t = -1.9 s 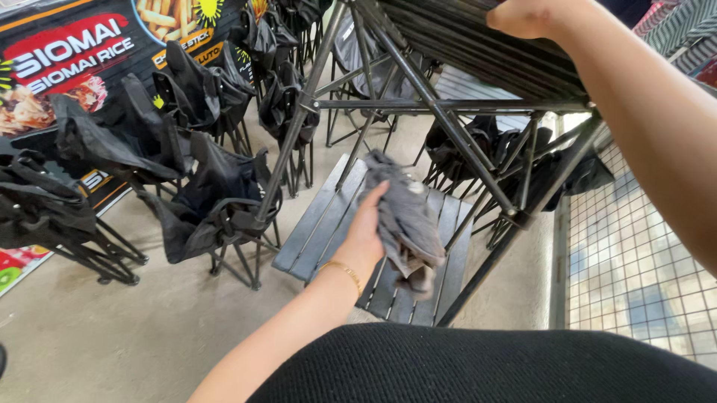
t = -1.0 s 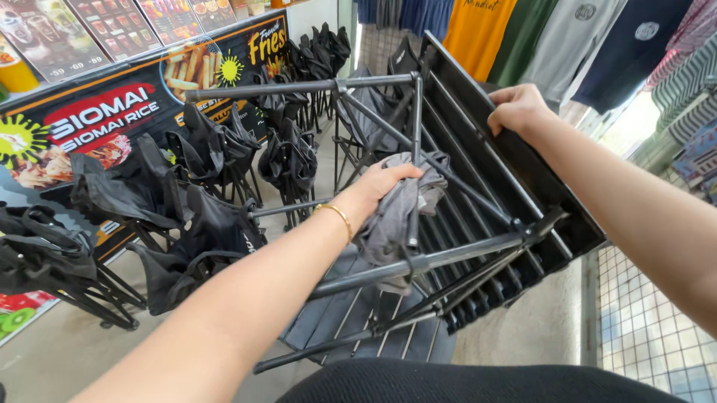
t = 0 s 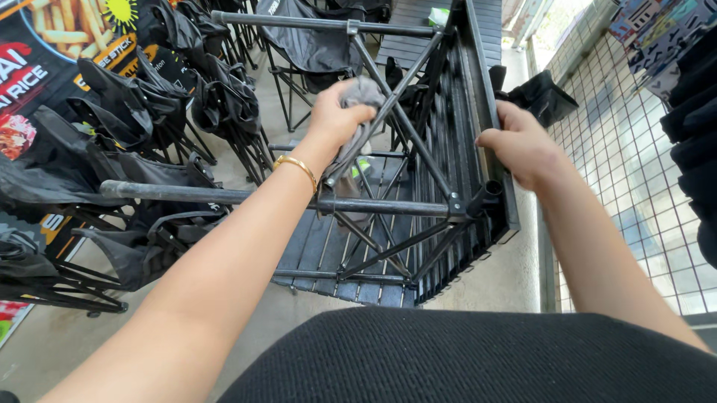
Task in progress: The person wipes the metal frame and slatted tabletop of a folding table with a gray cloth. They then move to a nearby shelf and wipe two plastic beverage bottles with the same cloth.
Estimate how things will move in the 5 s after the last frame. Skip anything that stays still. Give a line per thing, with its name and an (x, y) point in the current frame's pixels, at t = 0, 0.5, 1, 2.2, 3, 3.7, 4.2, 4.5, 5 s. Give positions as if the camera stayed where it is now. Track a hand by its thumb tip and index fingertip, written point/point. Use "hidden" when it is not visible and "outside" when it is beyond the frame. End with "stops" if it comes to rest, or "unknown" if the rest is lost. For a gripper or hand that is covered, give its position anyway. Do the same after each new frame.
gray cloth: (358, 112) (398, 168) (400, 115) (310, 217) (295, 242) (131, 240) (138, 233) (116, 158) (386, 146)
black slatted folding table: (414, 157) (432, 138) (443, 158) (415, 173) (410, 176) (414, 173) (423, 172) (437, 165) (439, 157)
left hand: (376, 108)/(372, 82) (473, 199)/(496, 168) (433, 122)/(449, 101) (269, 256)/(298, 212) (286, 249)/(281, 202) (61, 230)/(94, 210) (101, 207)/(65, 217) (123, 160)/(83, 130) (383, 174)/(414, 132)
right hand: (476, 138)/(466, 114) (496, 137)/(487, 127) (498, 145)/(492, 123) (488, 151)/(480, 133) (343, 227)/(376, 236) (356, 225)/(382, 234) (348, 229)/(381, 241) (364, 213)/(400, 239) (359, 227)/(389, 221)

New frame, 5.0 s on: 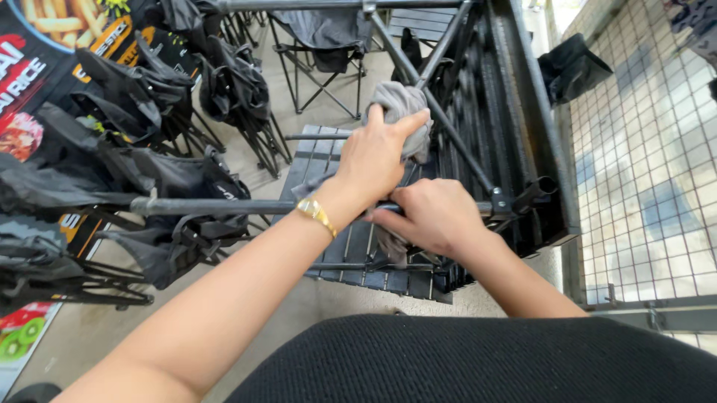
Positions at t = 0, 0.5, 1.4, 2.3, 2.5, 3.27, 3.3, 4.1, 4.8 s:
gray cloth: (394, 129) (407, 101) (425, 97) (428, 40) (427, 45) (336, 128) (335, 109) (386, 55) (383, 114)
left hand: (391, 160)/(425, 112) (409, 125)/(430, 80) (422, 144)/(450, 91) (470, 39)/(493, 12) (461, 60)/(478, 40) (328, 100)/(338, 85) (318, 78)/(327, 66) (393, 16)/outside (400, 85)/(405, 78)
right hand: (367, 219)/(399, 210) (358, 214)/(407, 216) (429, 155)/(459, 144) (463, 141)/(467, 124) (465, 143)/(462, 132) (444, 143)/(465, 160) (443, 142)/(465, 160) (440, 145)/(463, 145) (452, 148)/(458, 154)

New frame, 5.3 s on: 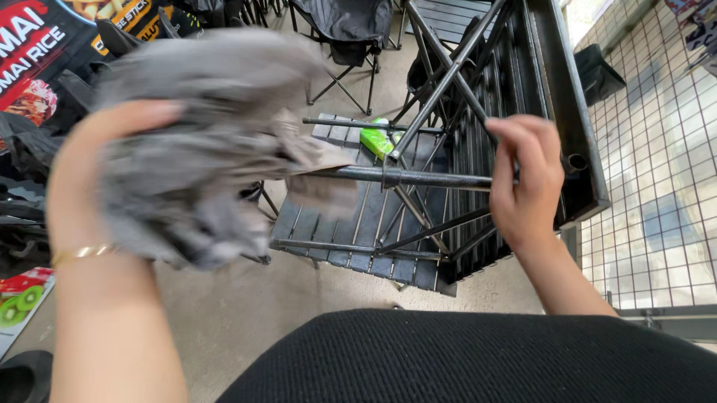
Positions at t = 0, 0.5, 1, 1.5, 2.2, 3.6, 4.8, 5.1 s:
gray cloth: (213, 146) (229, 247) (316, 189) (357, 65) outside (358, 82) (465, 138) (456, 182)
black slatted folding table: (470, 123) (478, 124) (479, 126) (505, 126) (508, 103) (476, 164) (478, 185) (473, 189)
left hand: (197, 124)/(210, 96) (229, 226)/(243, 219) (270, 158)/(294, 150) outside outside (360, 29)/(366, 37) (451, 196)/(481, 167) (452, 192)/(467, 169)
right hand: (505, 146)/(494, 130) (498, 257)/(509, 266) (493, 236)/(498, 256) (550, 169)/(547, 178) (629, 68)/(618, 104) (546, 101)/(567, 116) (552, 114)/(539, 111) (557, 117)/(546, 111)

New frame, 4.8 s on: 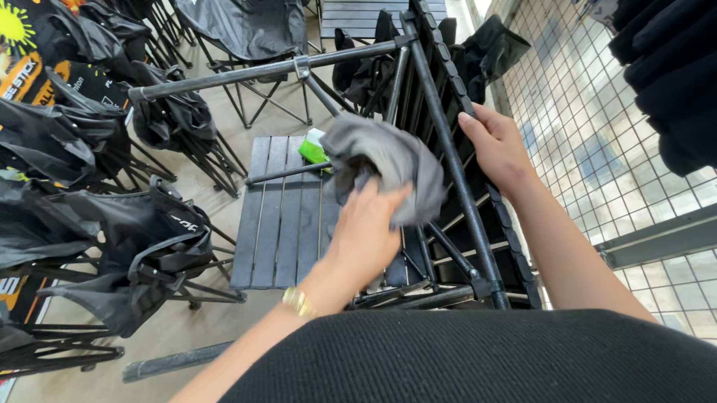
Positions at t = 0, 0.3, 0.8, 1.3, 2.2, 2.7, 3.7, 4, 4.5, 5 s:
gray cloth: (383, 166) (383, 222) (401, 76) (364, 94) (391, 161) (394, 178) (331, 184) (348, 185) (322, 106) (342, 197)
left hand: (387, 229)/(408, 192) (383, 234)/(390, 207) (421, 33)/(408, 4) (421, 70)/(432, 59) (430, 114)/(441, 106) (455, 182)/(460, 165) (299, 138)/(311, 135) (389, 157)/(384, 129) (327, 80)/(308, 61) (369, 163)/(364, 152)
right hand: (461, 117)/(450, 114) (468, 118)/(457, 112) (472, 129)/(479, 100) (474, 124)/(477, 97) (473, 126)/(471, 103) (479, 120)/(477, 101) (461, 128)/(475, 95) (430, 151)/(448, 87) (434, 152)/(449, 91) (461, 132)/(460, 107)

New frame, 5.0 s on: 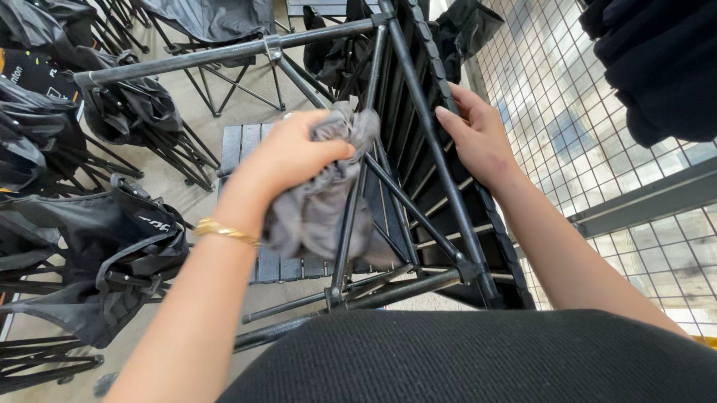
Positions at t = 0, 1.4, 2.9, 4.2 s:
gray cloth: (323, 185) (355, 237) (359, 222) (149, 387)
black slatted folding table: (403, 179) (415, 173) (405, 184) (396, 199)
left hand: (348, 149)/(342, 137) (338, 199)/(349, 194) (352, 261)/(344, 220) outside
right hand: (440, 112)/(439, 86) (449, 101)/(448, 81) (471, 227)/(482, 177) (473, 238)/(466, 184)

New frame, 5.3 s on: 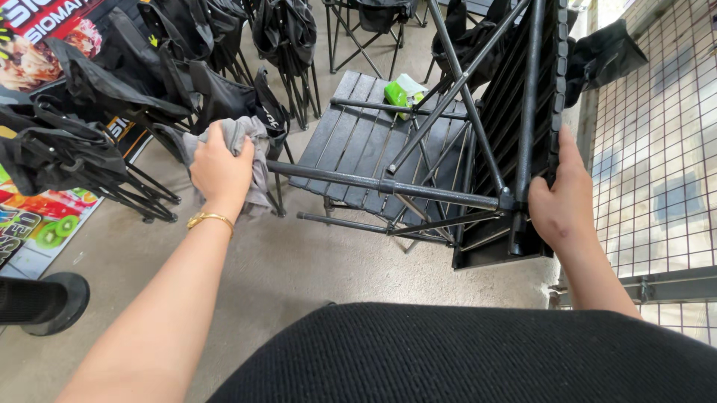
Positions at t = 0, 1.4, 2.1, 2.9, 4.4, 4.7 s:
gray cloth: (237, 154) (245, 167) (369, 226) (352, 196) (235, 182) (231, 76)
left hand: (250, 137)/(224, 123) (245, 151)/(222, 133) (362, 183)/(347, 154) (354, 173)/(344, 152) (203, 120)/(183, 112) (222, 38)/(196, 19)
right hand: (545, 176)/(570, 124) (541, 179)/(564, 122) (542, 184)/(563, 128) (540, 181)/(561, 124) (448, 91)/(469, 79) (452, 73)/(463, 67)

